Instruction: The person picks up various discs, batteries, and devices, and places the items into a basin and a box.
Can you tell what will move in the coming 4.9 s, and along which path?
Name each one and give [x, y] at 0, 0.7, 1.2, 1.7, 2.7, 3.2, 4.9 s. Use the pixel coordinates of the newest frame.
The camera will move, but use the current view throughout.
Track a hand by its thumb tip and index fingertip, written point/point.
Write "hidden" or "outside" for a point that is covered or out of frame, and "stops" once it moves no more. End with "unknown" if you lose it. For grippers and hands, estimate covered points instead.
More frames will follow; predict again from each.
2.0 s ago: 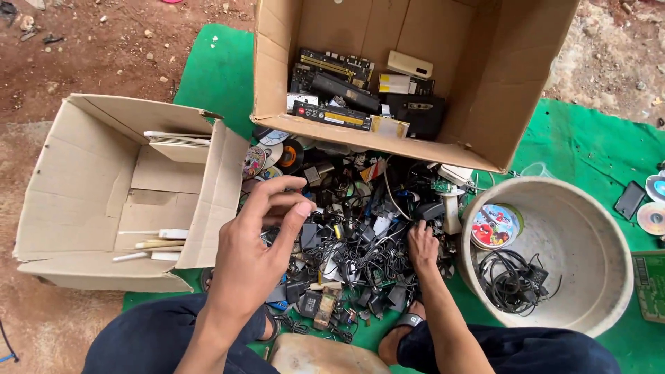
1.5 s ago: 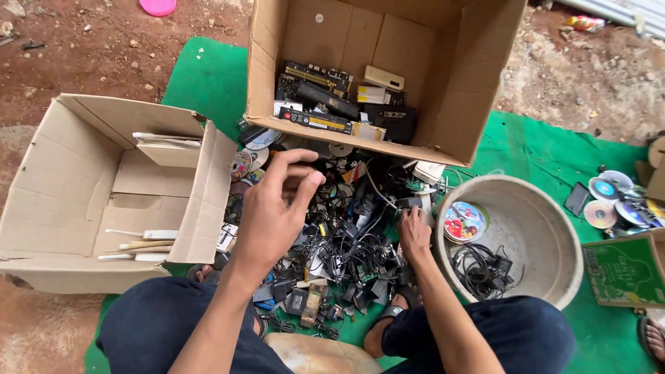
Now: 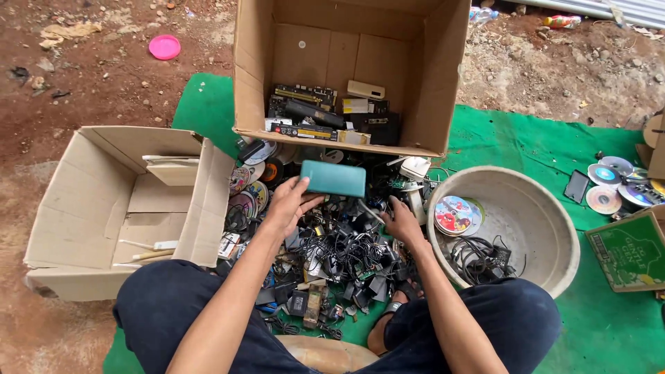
teal power bank: [334, 179] [351, 147] [351, 137] [354, 140] [359, 138] [352, 141] [389, 143]
left hand: [308, 178]/[311, 175] [308, 151]/[314, 132] [307, 145]/[302, 114] [313, 151]/[309, 120] [323, 157]/[303, 109] [318, 153]/[312, 125] unknown
right hand: [380, 211]/[390, 196] [392, 155]/[382, 141] [390, 151]/[388, 127] [393, 152]/[401, 120] [401, 154]/[406, 120] [389, 165]/[397, 128] [394, 136]/[406, 132]

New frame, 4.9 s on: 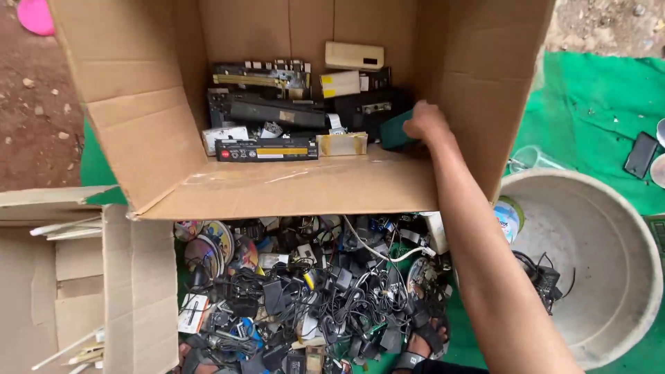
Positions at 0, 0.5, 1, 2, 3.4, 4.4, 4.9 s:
broken black laptop battery with silver cells: hidden hidden hidden hidden [351, 314] [334, 336] [331, 346]
right hand: [406, 123]/[422, 111] [407, 116]/[396, 105] [357, 259]/[352, 248] [353, 255]/[343, 250] [494, 338]/[483, 314] [505, 339]/[514, 272] [516, 341]/[505, 290]

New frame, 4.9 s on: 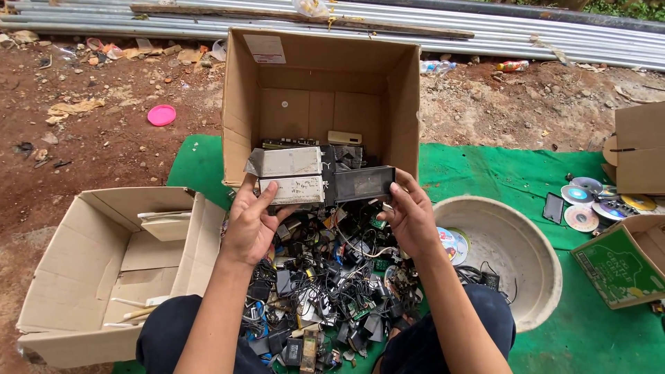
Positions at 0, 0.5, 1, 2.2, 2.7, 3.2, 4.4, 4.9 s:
broken black laptop battery with silver cells: [322, 178] [312, 175] [320, 169] [348, 157] [355, 169] stops
left hand: [273, 184]/[265, 160] [266, 175]/[259, 161] [275, 181]/[264, 168] [255, 232]/[249, 215] unknown
right hand: [397, 188]/[390, 170] [387, 191]/[381, 173] [349, 208]/[342, 190] [367, 153]/[360, 154] [368, 155]/[364, 153] [337, 209]/[332, 221] [348, 209]/[346, 210] [362, 209]/[361, 204]

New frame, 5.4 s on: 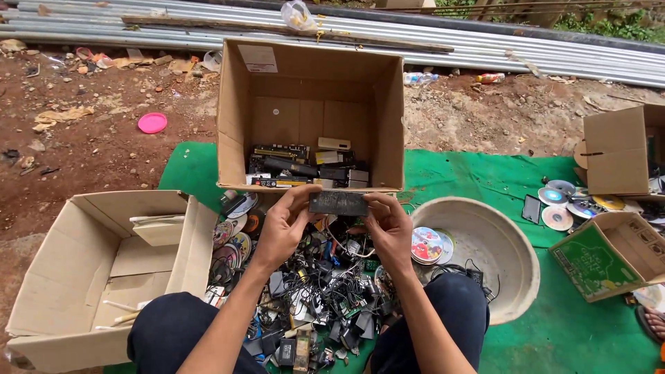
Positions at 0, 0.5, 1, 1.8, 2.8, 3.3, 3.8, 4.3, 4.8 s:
black oblong battery: [339, 204] [365, 159] [355, 185] stops
flat black square battery: hidden hidden hidden hidden [345, 219] [342, 204] [332, 197] [339, 205] [338, 203]
left hand: [308, 206]/[320, 184] [292, 203]/[286, 183] [253, 215]/[246, 204] unknown
right hand: [361, 213]/[366, 196] [378, 161]/[380, 156] [368, 179]/[365, 174] [344, 245]/[335, 242] [347, 212]/[351, 209] [350, 211]/[351, 209] [350, 209]/[348, 200] [358, 211]/[356, 189] [350, 214]/[347, 202]

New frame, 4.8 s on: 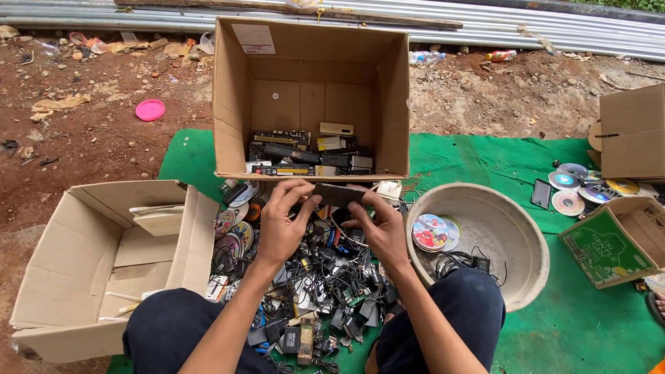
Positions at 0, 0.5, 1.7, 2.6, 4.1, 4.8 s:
flat black square battery: [339, 194] [357, 199] hidden hidden hidden hidden
left hand: [313, 195]/[318, 186] [299, 218]/[305, 213] [267, 253]/[273, 251] [260, 237]/[271, 239] [301, 178]/[308, 170] [303, 179]/[299, 159]
right hand: [351, 206]/[349, 193] [370, 199]/[369, 189] [368, 169]/[367, 168] [319, 233]/[316, 224] [346, 175]/[341, 168] [342, 182]/[343, 169]

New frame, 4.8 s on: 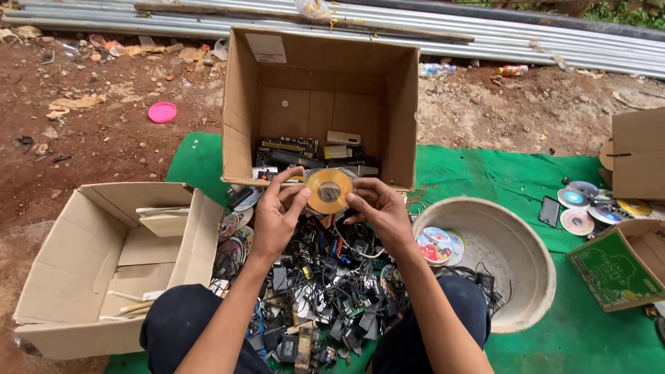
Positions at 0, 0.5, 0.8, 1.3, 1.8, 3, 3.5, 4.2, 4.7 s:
small orange disc in clear sleeve: [329, 191] [325, 191] [328, 193] [345, 200] [464, 220] [459, 248] stops
left hand: [308, 191]/[304, 170] [307, 190]/[310, 182] [311, 192]/[315, 187] [308, 197]/[314, 190] [292, 210]/[297, 205] [286, 223]/[290, 221] [237, 234]/[248, 229] [251, 302]/[259, 284] [238, 221]/[250, 220]
right hand: [347, 195]/[349, 182] [345, 195]/[346, 189] [350, 194]/[350, 187] [370, 194]/[369, 188] [488, 217]/[488, 217] [423, 246]/[418, 246] [338, 230]/[338, 234] [318, 227]/[316, 230] [323, 219]/[326, 220]

